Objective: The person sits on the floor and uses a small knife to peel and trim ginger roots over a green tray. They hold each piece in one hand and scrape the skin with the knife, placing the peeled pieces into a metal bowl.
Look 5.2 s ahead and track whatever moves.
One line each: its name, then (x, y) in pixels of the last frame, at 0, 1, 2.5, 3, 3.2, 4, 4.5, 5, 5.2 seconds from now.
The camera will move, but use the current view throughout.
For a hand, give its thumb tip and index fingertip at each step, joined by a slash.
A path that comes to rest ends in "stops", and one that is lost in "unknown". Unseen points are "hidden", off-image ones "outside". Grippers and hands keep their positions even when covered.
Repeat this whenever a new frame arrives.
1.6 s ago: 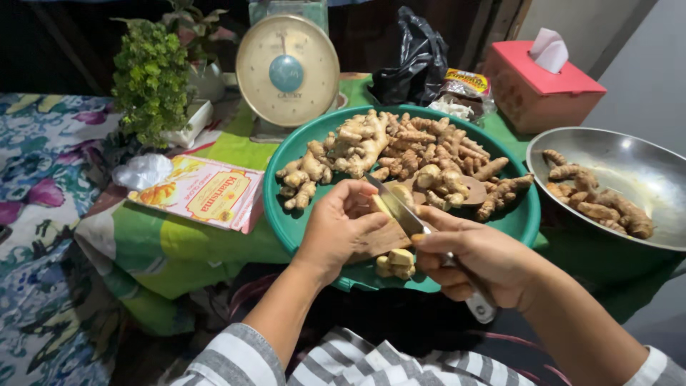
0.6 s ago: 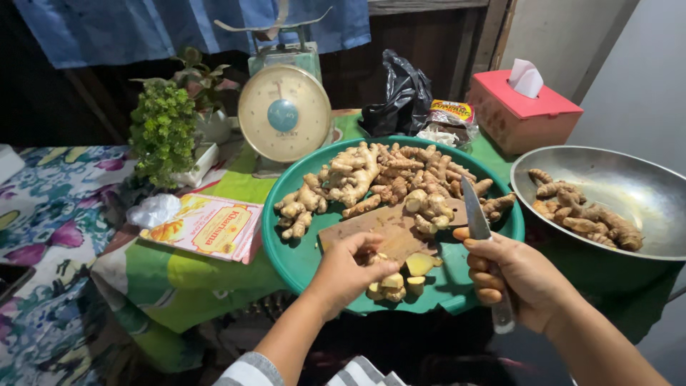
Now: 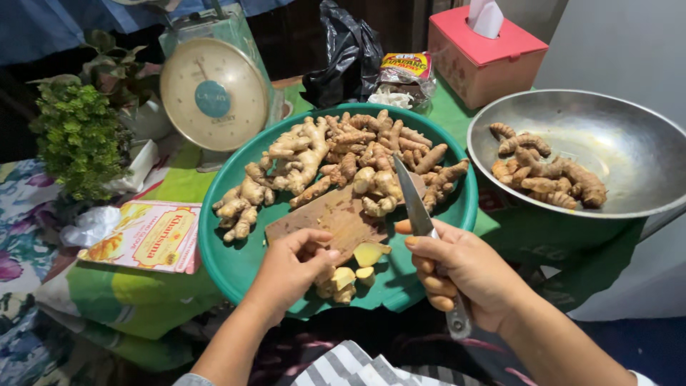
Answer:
small knife with metal handle: (429, 242) (421, 243) (394, 272) (394, 276) (393, 276) (398, 269) (423, 255) (420, 265) (435, 255)
wooden cutting board: (338, 220) (338, 220) (338, 220) (338, 220) (338, 220) (338, 220) (338, 220) (369, 247) (373, 241)
small ginger piece: (318, 252) (336, 223) (356, 239) (368, 235) (371, 234) (378, 247) (360, 234) hidden hidden
left hand: (335, 255)/(333, 244) (343, 225)/(335, 215) (352, 246)/(350, 234) (356, 240)/(359, 238) (357, 240)/(359, 238) (377, 247)/(377, 246) (350, 236)/(355, 228) (340, 237)/(319, 233) (341, 232)/(324, 229)
right hand: (410, 238)/(399, 232) (406, 242)/(398, 236) (382, 251)/(369, 240) (374, 250)/(372, 223) (374, 249)/(368, 227) (384, 235)/(387, 245) (420, 218)/(410, 248) (412, 231)/(403, 252) (416, 227)/(417, 236)

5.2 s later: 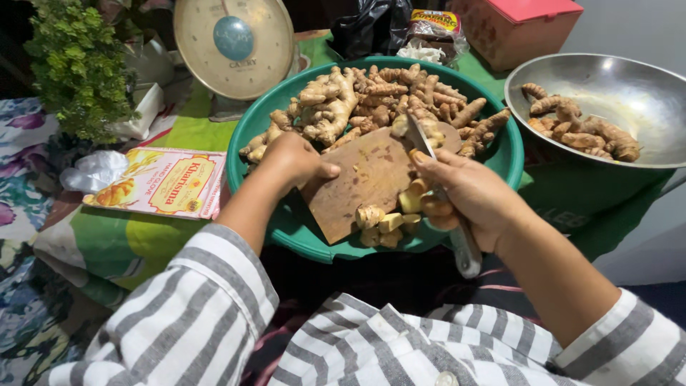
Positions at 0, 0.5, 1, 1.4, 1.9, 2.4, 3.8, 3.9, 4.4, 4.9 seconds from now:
small knife with metal handle: (439, 188) (459, 173) (428, 198) (420, 189) (404, 200) (398, 218) (398, 216) (397, 210) (391, 213) (395, 217)
wooden cutting board: (370, 174) (345, 128) (342, 129) (336, 135) stops
left hand: (334, 172)/(316, 170) (306, 109)/(291, 103) (288, 104)/(276, 91) (346, 158)/(337, 156) (348, 170)/(349, 163) (351, 182)/(354, 163) (352, 174)/(356, 168) (355, 172)/(360, 167) (346, 175)/(352, 166) (350, 175)/(354, 167)
right hand: (418, 158)/(419, 168) (433, 150)/(430, 149) (400, 206)/(381, 171) (389, 192)/(402, 198) (390, 168)/(375, 152) (374, 189)/(360, 164) (381, 190)/(362, 171) (380, 187)/(359, 171) (373, 192)/(352, 171) (373, 185)/(358, 177)

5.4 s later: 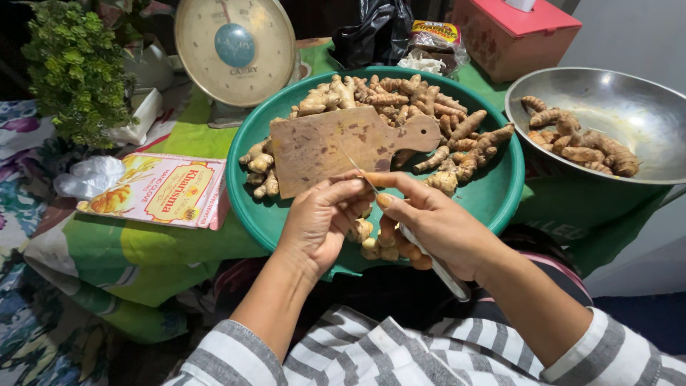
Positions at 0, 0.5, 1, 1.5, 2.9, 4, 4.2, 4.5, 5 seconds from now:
small knife with metal handle: (403, 226) (415, 211) (410, 234) (401, 230) (403, 231) (405, 220) (406, 219) (408, 214) (412, 212)
right hand: (387, 204)/(364, 184) (403, 180)/(382, 182) (380, 208)/(361, 178) (379, 202)/(363, 187) (378, 204)/(364, 181) (390, 196)/(371, 181) (390, 189)/(375, 183) (399, 183)/(384, 179) (402, 184)/(392, 197)

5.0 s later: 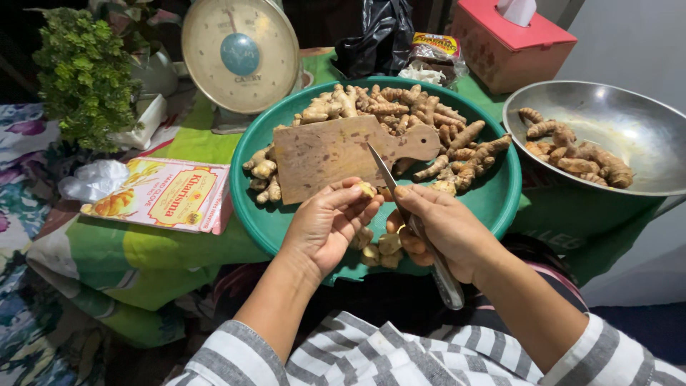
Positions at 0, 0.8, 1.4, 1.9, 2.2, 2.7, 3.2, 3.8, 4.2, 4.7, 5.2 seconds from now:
small knife with metal handle: (412, 221) (405, 226) (402, 233) (405, 239) (404, 237) (402, 231) (409, 221) (402, 239) (405, 237) (402, 228) (405, 234)
left hand: (354, 189)/(354, 183) (355, 190)/(351, 179) (351, 187)/(354, 179) (351, 188)/(354, 181) (357, 189)/(360, 182) (355, 189)/(357, 183) (354, 190)/(359, 177) (353, 191)/(349, 181) (365, 198)/(360, 187) stops
right hand: (402, 192)/(392, 205) (392, 201)/(375, 184) (385, 212)/(370, 183) (387, 214)/(366, 188) (388, 210)/(368, 191) (389, 212)/(367, 189) (403, 192)/(385, 189) (381, 213)/(364, 183) (383, 205)/(372, 192) (387, 203)/(369, 189) (386, 203)/(376, 195)

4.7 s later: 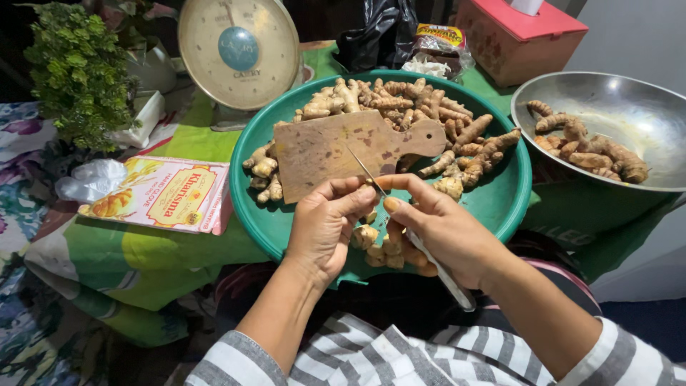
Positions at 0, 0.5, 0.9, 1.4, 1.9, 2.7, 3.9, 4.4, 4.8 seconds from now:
small knife with metal handle: (407, 229) (410, 235) (419, 159) (373, 167) (374, 170) (386, 175) (375, 174) (382, 180) (385, 178)
small ginger piece: (373, 190) (373, 192) (352, 146) (345, 142) (351, 147) (356, 149) (347, 146) (349, 144) (357, 151)
left hand: (365, 193)/(360, 182) (365, 193)/(362, 183) (352, 151)/(349, 136) (340, 151)/(338, 139) (348, 154)/(350, 145) (350, 151)/(350, 142) (341, 153)/(344, 139) (343, 150)/(342, 143) (350, 151)/(348, 145)
right hand: (391, 204)/(373, 189) (390, 204)/(380, 195) (415, 134)/(405, 146) (368, 161)/(358, 140) (367, 161)/(355, 152) (370, 148)/(359, 149) (367, 163)/(352, 147) (367, 159)/(355, 146) (371, 153)/(356, 150)

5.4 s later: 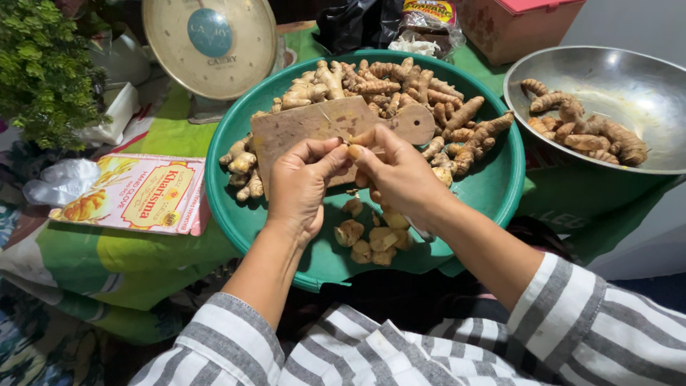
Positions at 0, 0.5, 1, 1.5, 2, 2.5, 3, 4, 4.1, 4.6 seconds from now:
small knife with metal handle: (373, 175) (381, 180) (359, 168) (365, 171) (366, 171) (369, 170) (375, 174) (375, 175) (386, 183) (362, 174)
small ginger piece: (345, 146) (335, 142) (334, 141) (336, 142) (340, 142) (345, 145) (341, 148) (340, 143) (333, 137) (329, 135)
left hand: (342, 150)/(340, 145) (328, 143)/(327, 132) (327, 147)/(327, 135) (329, 146)/(328, 134) (333, 149)/(335, 139) (336, 150)/(336, 138) (333, 148)/(330, 133) (331, 145)/(328, 135) (328, 145)/(327, 131) (320, 145)/(322, 131)
right hand: (354, 151)/(353, 157) (362, 142)/(358, 152) (352, 161)/(340, 142) (353, 159)/(341, 143) (350, 154)/(341, 146) (351, 153)/(345, 148) (358, 151)/(352, 150) (356, 151)/(344, 138) (367, 150)/(360, 126) (351, 161)/(336, 143)

